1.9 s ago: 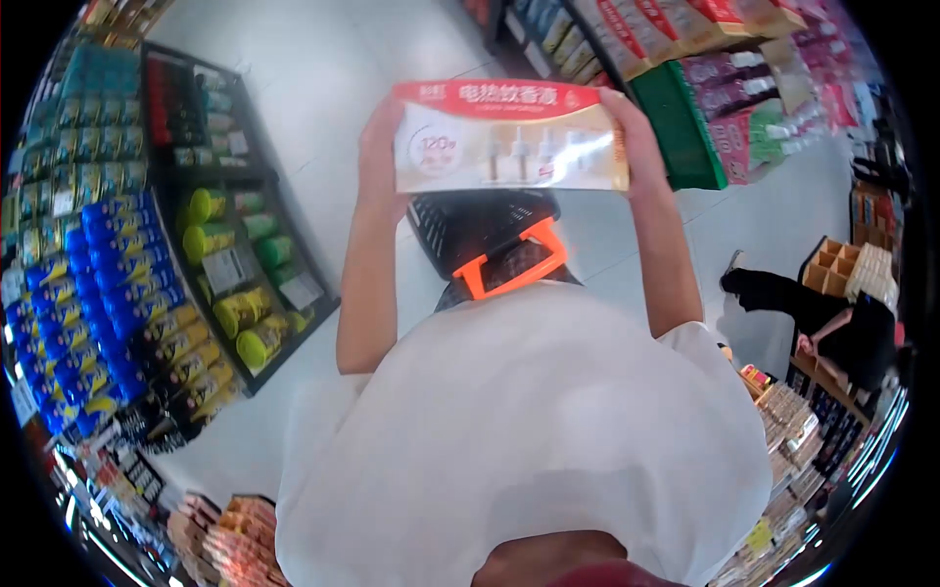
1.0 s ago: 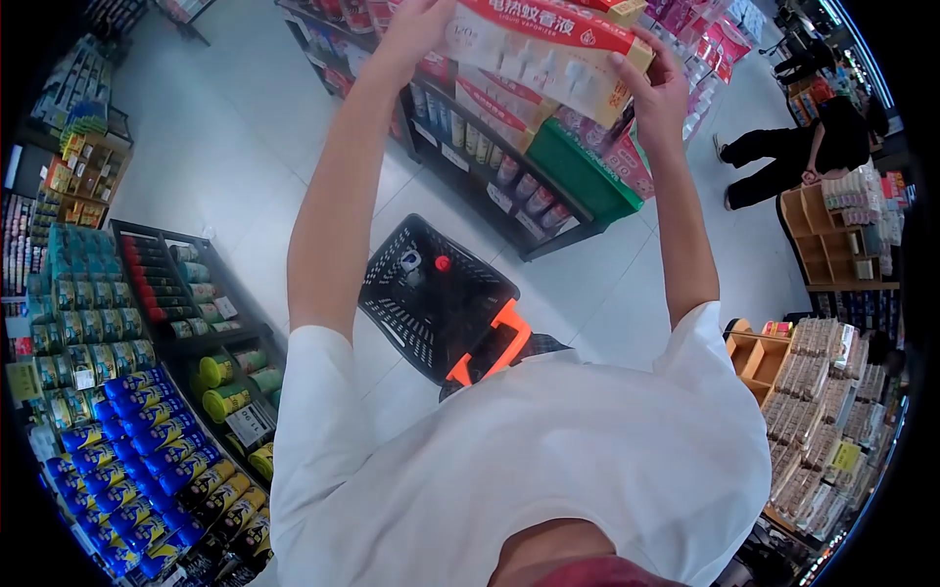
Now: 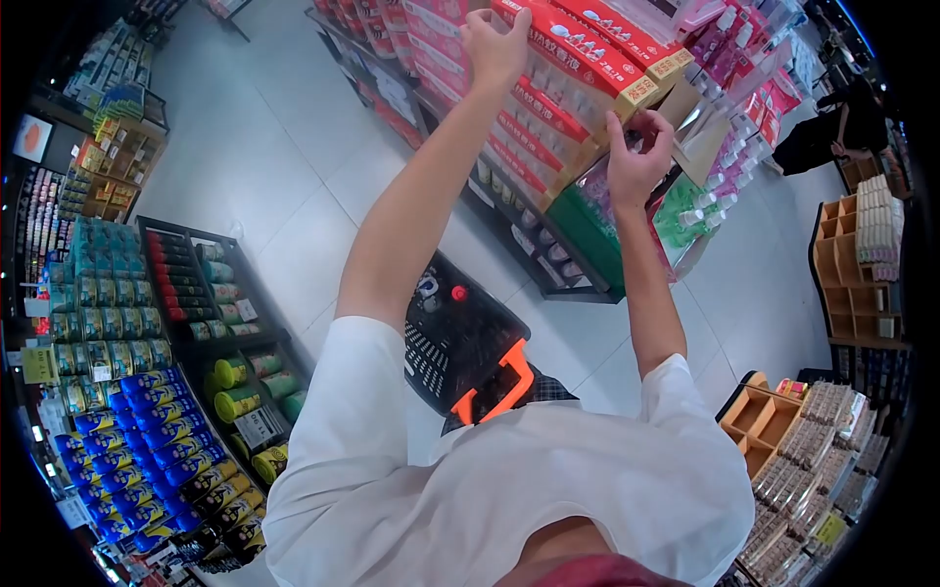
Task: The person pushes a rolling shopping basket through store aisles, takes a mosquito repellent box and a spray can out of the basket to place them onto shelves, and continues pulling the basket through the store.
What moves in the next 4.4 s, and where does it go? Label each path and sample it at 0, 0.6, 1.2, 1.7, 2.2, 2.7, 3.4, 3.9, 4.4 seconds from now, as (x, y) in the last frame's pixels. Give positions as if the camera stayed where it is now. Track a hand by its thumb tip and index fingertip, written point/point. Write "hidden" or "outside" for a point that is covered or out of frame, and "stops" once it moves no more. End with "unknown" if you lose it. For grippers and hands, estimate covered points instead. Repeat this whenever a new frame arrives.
black rolling shopping basket with orange handle: (460, 330) (432, 328) (432, 330) (430, 327) (409, 307) (394, 289) (353, 254) (321, 216) (299, 184)
left hand: (530, 13)/(491, 16) (490, 413)/(479, 404) (484, 422)/(477, 419) (479, 412)/(479, 411) (456, 382)/(455, 382) (422, 347)/(416, 347) (354, 295)/(349, 299) (307, 249)/(305, 253) (282, 208)/(279, 212)
right hand: (610, 116)/(639, 115) (489, 395)/(476, 383) (494, 409)/(494, 395) (493, 401)/(497, 388) (466, 372)/(471, 361) (431, 332)/(433, 325) (363, 283)/(367, 278) (318, 237)/(324, 233) (290, 198)/(295, 196)

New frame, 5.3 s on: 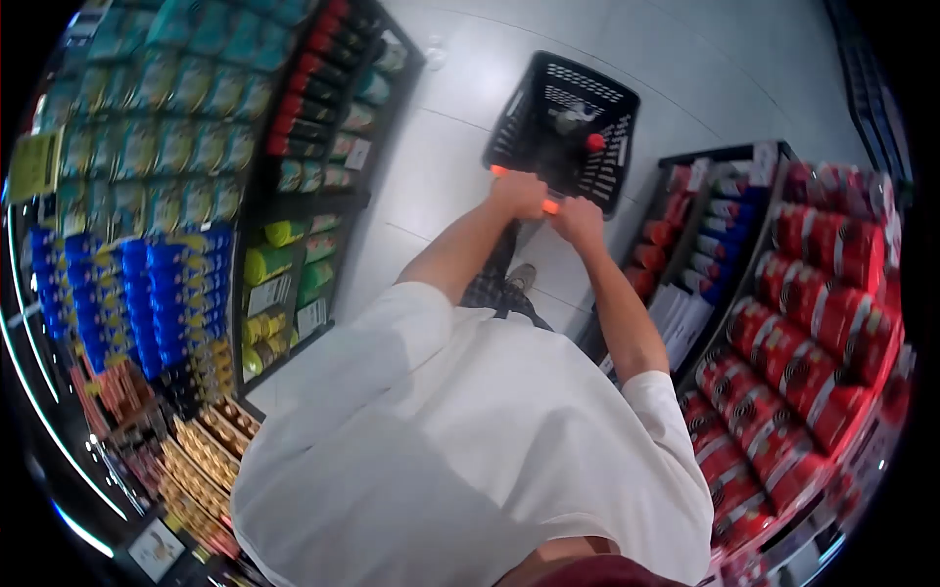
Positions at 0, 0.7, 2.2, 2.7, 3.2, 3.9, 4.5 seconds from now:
black rolling shopping basket with orange handle: (564, 129) (575, 57) outside outside outside outside outside
left hand: (535, 210)/(530, 200) (584, 106)/(580, 104) outside outside outside outside outside
right hand: (555, 215)/(564, 215) (600, 113)/(608, 110) outside outside outside outside outside

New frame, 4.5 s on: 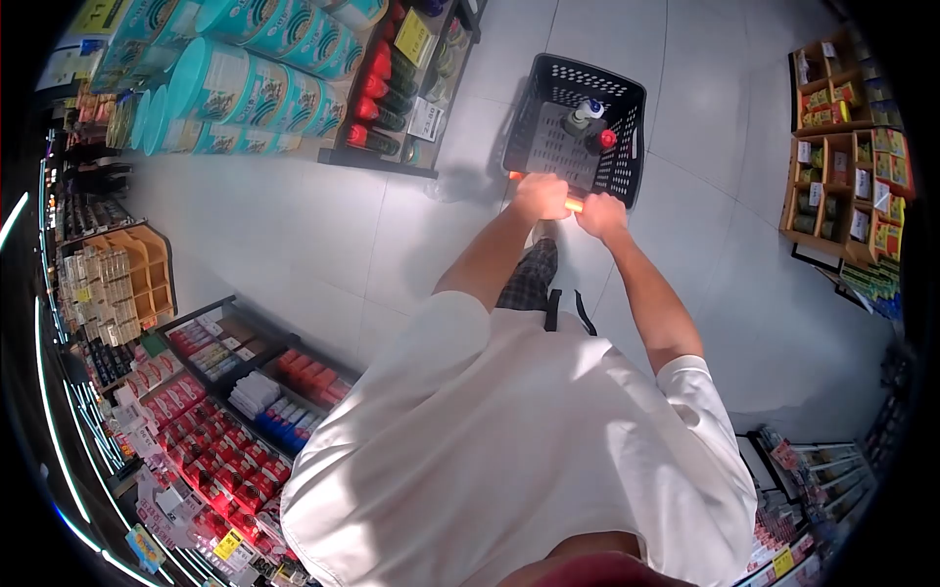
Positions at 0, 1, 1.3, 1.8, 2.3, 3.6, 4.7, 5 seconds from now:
black rolling shopping basket with orange handle: (576, 129) (586, 41) (594, 26) stops
blue spray can with red cap: (602, 141) (602, 141) (602, 141) (602, 141) (602, 141) (618, 74) outside outside
left hand: (563, 212)/(556, 199) (584, 73)/(572, 64) (585, 44)/(574, 35) (591, 28)/(580, 22) outside (620, 7)/outside outside outside
right hand: (583, 213)/(591, 210) (600, 77)/(606, 79) (604, 41)/(608, 45) (610, 28)/(612, 34) outside/(631, 5) outside outside outside

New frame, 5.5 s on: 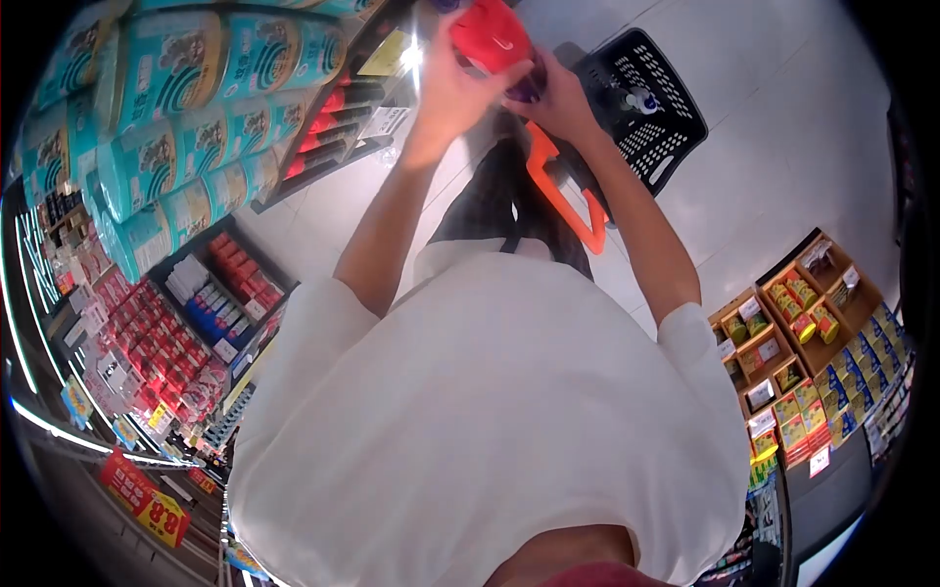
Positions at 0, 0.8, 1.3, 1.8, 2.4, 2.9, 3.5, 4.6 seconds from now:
black rolling shopping basket with orange handle: (624, 120) (624, 120) (624, 120) (624, 120) (624, 120) (624, 120) (618, 120) (645, 90)
blue spray can with red cap: (504, 56) (439, 17) (432, 15) (427, 10) stops
left hand: (526, 72)/(476, 17) (456, 6)/outside (446, 12)/(404, 3) outside/(418, 2) outside (429, 12)/outside (566, 241)/(579, 221) (623, 168)/(621, 158)
right hand: (505, 101)/(525, 53) (451, 37)/(462, 15) (438, 30)/(452, 10) (439, 29)/(445, 18) (431, 28)/(437, 16) (446, 29)/(447, 26) (629, 155)/(624, 156) (631, 176)/(634, 176)

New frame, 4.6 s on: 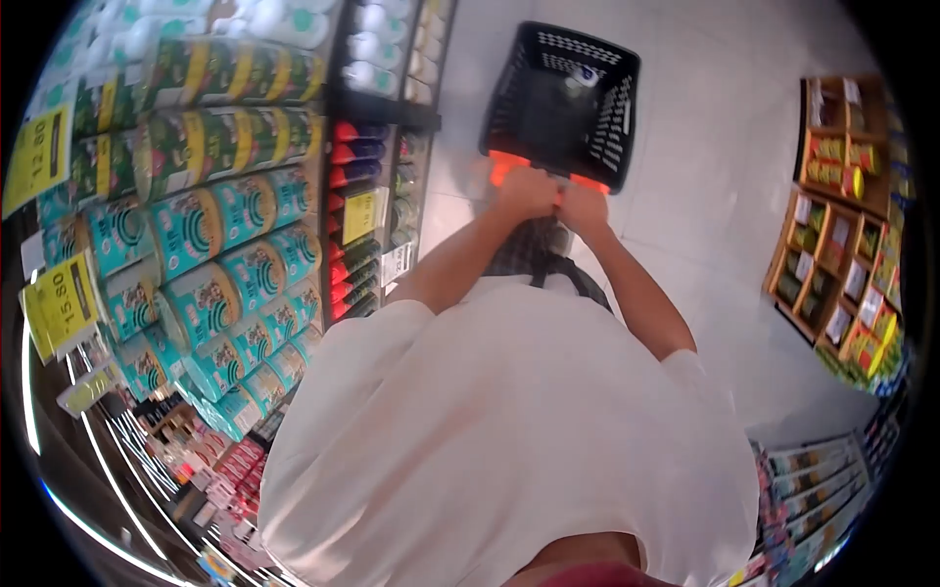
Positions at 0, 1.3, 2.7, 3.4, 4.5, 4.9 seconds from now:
black rolling shopping basket with orange handle: (562, 106) outside outside outside outside outside
left hand: (546, 203)/(541, 195) (580, 20)/(572, 17) outside outside unknown
right hand: (557, 204)/(563, 200) (596, 30)/(606, 29) outside outside unknown

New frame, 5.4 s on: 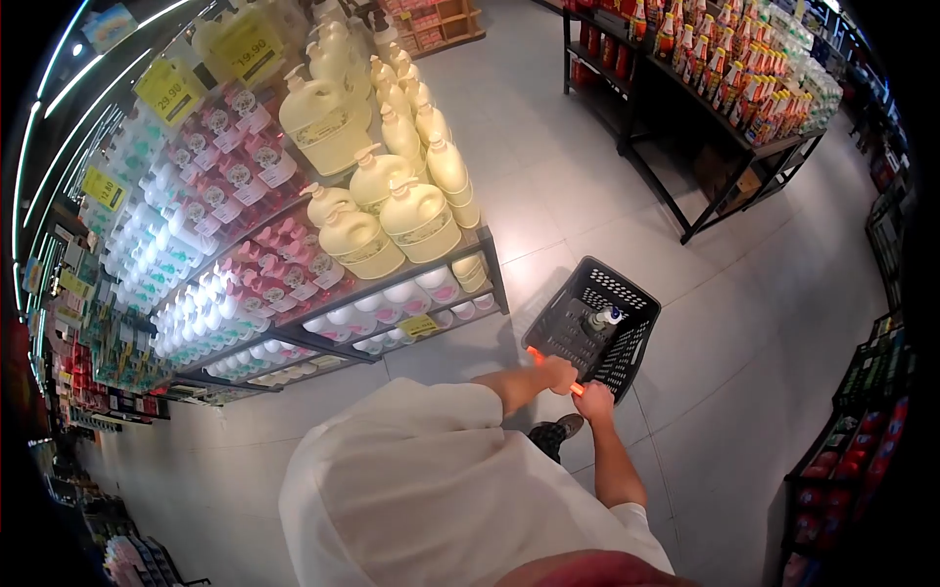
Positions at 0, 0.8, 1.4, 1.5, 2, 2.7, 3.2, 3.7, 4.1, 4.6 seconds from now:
black rolling shopping basket with orange handle: (593, 327) (619, 249) (606, 190) (605, 181) (596, 138) (573, 106) (546, 87) (533, 72) (519, 59) (505, 47)
left hand: (561, 387)/(560, 383) (618, 308)/(611, 305) (628, 243)/(620, 242) (629, 233)/(622, 233) (622, 178)/(609, 175) (591, 132)/(587, 135) (575, 107)/(571, 110) (557, 91)/(552, 94) (538, 76)/(533, 80) (519, 62)/(514, 65)
right hand: (574, 394)/(581, 392) (630, 314)/(631, 310) (633, 246)/(639, 243) (635, 236)/(641, 235) (623, 181)/(625, 182) (601, 134)/(601, 135) (584, 108)/(585, 109) (566, 90)/(567, 92) (546, 74)/(547, 76) (526, 59)/(527, 62)

